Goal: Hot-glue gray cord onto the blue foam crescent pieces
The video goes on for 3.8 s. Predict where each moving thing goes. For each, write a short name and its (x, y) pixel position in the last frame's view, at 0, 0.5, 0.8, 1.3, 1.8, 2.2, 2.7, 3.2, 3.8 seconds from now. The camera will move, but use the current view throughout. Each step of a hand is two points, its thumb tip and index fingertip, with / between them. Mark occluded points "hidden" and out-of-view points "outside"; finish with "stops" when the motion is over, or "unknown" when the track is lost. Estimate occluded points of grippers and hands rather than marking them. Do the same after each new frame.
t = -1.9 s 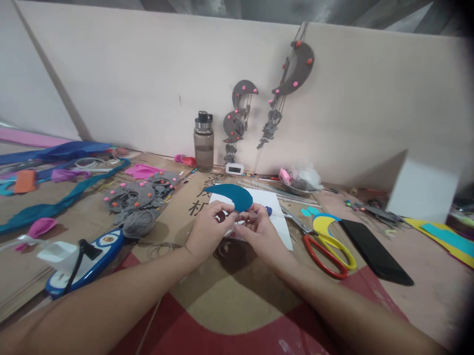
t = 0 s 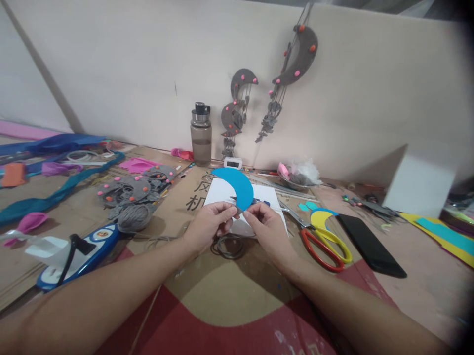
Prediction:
blue foam crescent: (238, 181) (240, 182) (240, 183) (236, 188) (242, 182) (242, 186) (249, 195) (249, 193) (238, 181)
blue hot glue gun: (261, 203) (261, 203) (261, 203) (261, 203) (261, 203) (261, 203) (261, 203) (261, 203) (247, 203)
left hand: (236, 208)/(236, 217) (238, 209)/(237, 216) (240, 211)/(239, 214) (238, 216)/(236, 216) (238, 211)/(234, 212) (244, 222)/(241, 214) (238, 211)/(234, 211) (234, 208)/(231, 210) (225, 200)/(222, 202)
right hand: (246, 212)/(247, 218) (245, 213)/(246, 216) (246, 214)/(247, 215) (242, 219)/(244, 220) (248, 214)/(250, 217) (247, 215)/(248, 219) (241, 221)/(232, 212) (241, 226)/(233, 214) (253, 213)/(253, 215)

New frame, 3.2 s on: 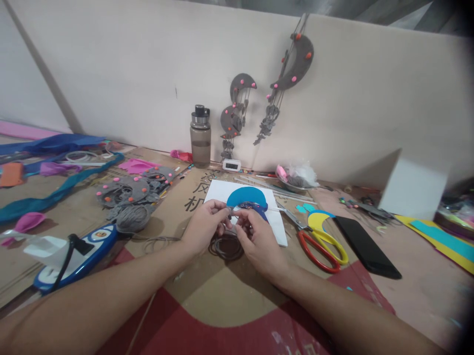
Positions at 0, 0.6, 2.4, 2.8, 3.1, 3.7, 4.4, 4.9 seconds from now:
blue foam crescent: (247, 194) (237, 182) (234, 182) (234, 182) (234, 182) (233, 182) (231, 178) (229, 181)
blue hot glue gun: (256, 208) (247, 204) (249, 206) (249, 205) (249, 205) (250, 206) (259, 199) (278, 187)
left hand: (232, 209)/(229, 211) (224, 201)/(221, 203) (222, 200)/(219, 203) (221, 201)/(219, 202) (221, 200)/(219, 203) (221, 201)/(220, 203) (219, 197)/(217, 200) (218, 198)/(217, 201)
right hand: (239, 227)/(232, 215) (251, 214)/(251, 216) (262, 207)/(262, 211) (262, 206)/(260, 212) (261, 207)/(261, 210) (263, 204)/(262, 205) (263, 211)/(266, 211) (268, 202)/(267, 196)

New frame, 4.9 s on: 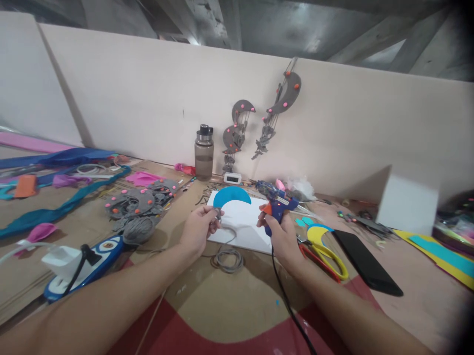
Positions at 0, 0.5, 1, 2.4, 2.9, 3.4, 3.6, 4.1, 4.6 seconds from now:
blue hot glue gun: (277, 201) (280, 210) (252, 219) (247, 220) (247, 220) (248, 220) (248, 219) (250, 218) (256, 214)
right hand: (268, 215)/(267, 209) (269, 220)/(273, 214) (250, 235)/(245, 229) (246, 233)/(242, 228) (246, 234)/(241, 230) (247, 233)/(243, 227) (248, 234)/(244, 227) (248, 233)/(245, 226) (255, 226)/(250, 225)

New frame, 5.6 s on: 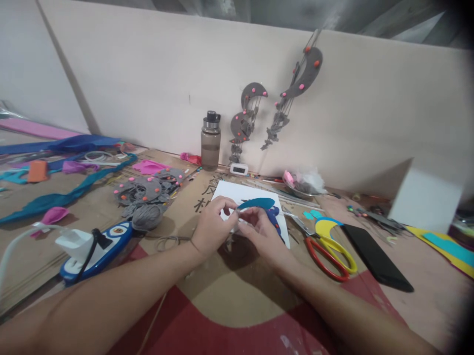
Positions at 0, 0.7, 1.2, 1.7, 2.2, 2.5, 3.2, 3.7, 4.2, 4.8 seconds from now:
blue foam crescent: (256, 203) (261, 203) (261, 202) (262, 202) (262, 203) (263, 204) (269, 204) (271, 205) (250, 200) (241, 193)
gray cord: (231, 242) (229, 246) (232, 246) (235, 247) stops
left hand: (234, 212)/(237, 211) (243, 212)/(240, 214) (244, 214)/(241, 217) (247, 214)/(243, 219) (246, 215)/(246, 222) (248, 216)/(247, 220) (247, 215)/(247, 222) (246, 214)/(244, 222) (252, 221)/(252, 223) (249, 217)/(248, 221)
right hand: (241, 224)/(244, 215) (250, 216)/(249, 224) (253, 215)/(252, 218) (253, 214)/(252, 218) (251, 216)/(252, 222) (253, 215)/(253, 222) (253, 216)/(254, 222) (252, 216)/(254, 221) (253, 218)/(251, 221) (254, 217)/(255, 214)

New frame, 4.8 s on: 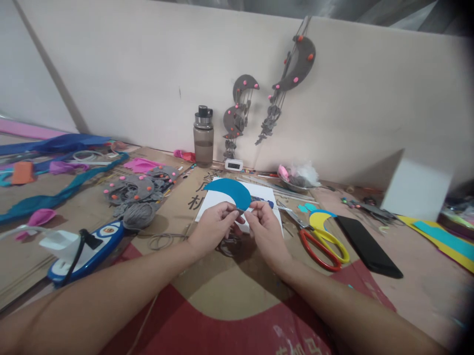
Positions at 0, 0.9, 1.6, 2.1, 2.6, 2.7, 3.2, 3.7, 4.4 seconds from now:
blue foam crescent: (234, 188) (230, 187) (219, 180) (206, 171) (202, 173) (201, 174) (205, 175) (208, 175) (210, 174)
blue hot glue gun: (264, 203) (264, 203) (264, 203) (264, 203) (264, 203) (264, 203) (256, 206) (257, 205) (277, 188)
gray cord: (230, 244) (228, 244) (233, 245) (244, 256) (282, 272) (263, 272) (258, 296) stops
left hand: (242, 212)/(241, 216) (240, 208)/(235, 209) (230, 199)/(229, 201) (217, 187)/(221, 188) (212, 187)/(213, 188) (212, 187)/(213, 189) (216, 190)/(216, 194) (219, 191)/(216, 195) (221, 191)/(219, 196)
right hand: (247, 212)/(249, 209) (247, 213)/(247, 207) (238, 227)/(231, 226) (237, 228)/(234, 227) (282, 248)/(269, 243) (321, 256)/(295, 253) (262, 201)/(266, 203) (262, 218)/(268, 210) (268, 207)/(268, 200)

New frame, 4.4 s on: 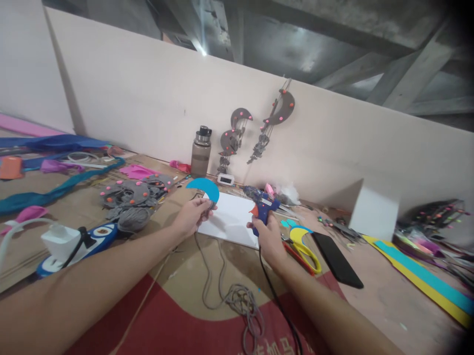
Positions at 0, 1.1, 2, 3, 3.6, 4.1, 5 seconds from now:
blue foam crescent: (206, 185) (210, 186) (213, 189) (212, 187) (210, 186) (207, 185) (218, 191)
blue hot glue gun: (263, 202) (239, 214) (238, 218) (238, 217) (239, 216) (240, 215) (235, 216)
right hand: (254, 218)/(255, 213) (235, 226)/(233, 223) (234, 228)/(232, 223) (235, 229)/(233, 222) (235, 228)/(233, 223) (237, 228)/(236, 224) (231, 222)/(235, 217)

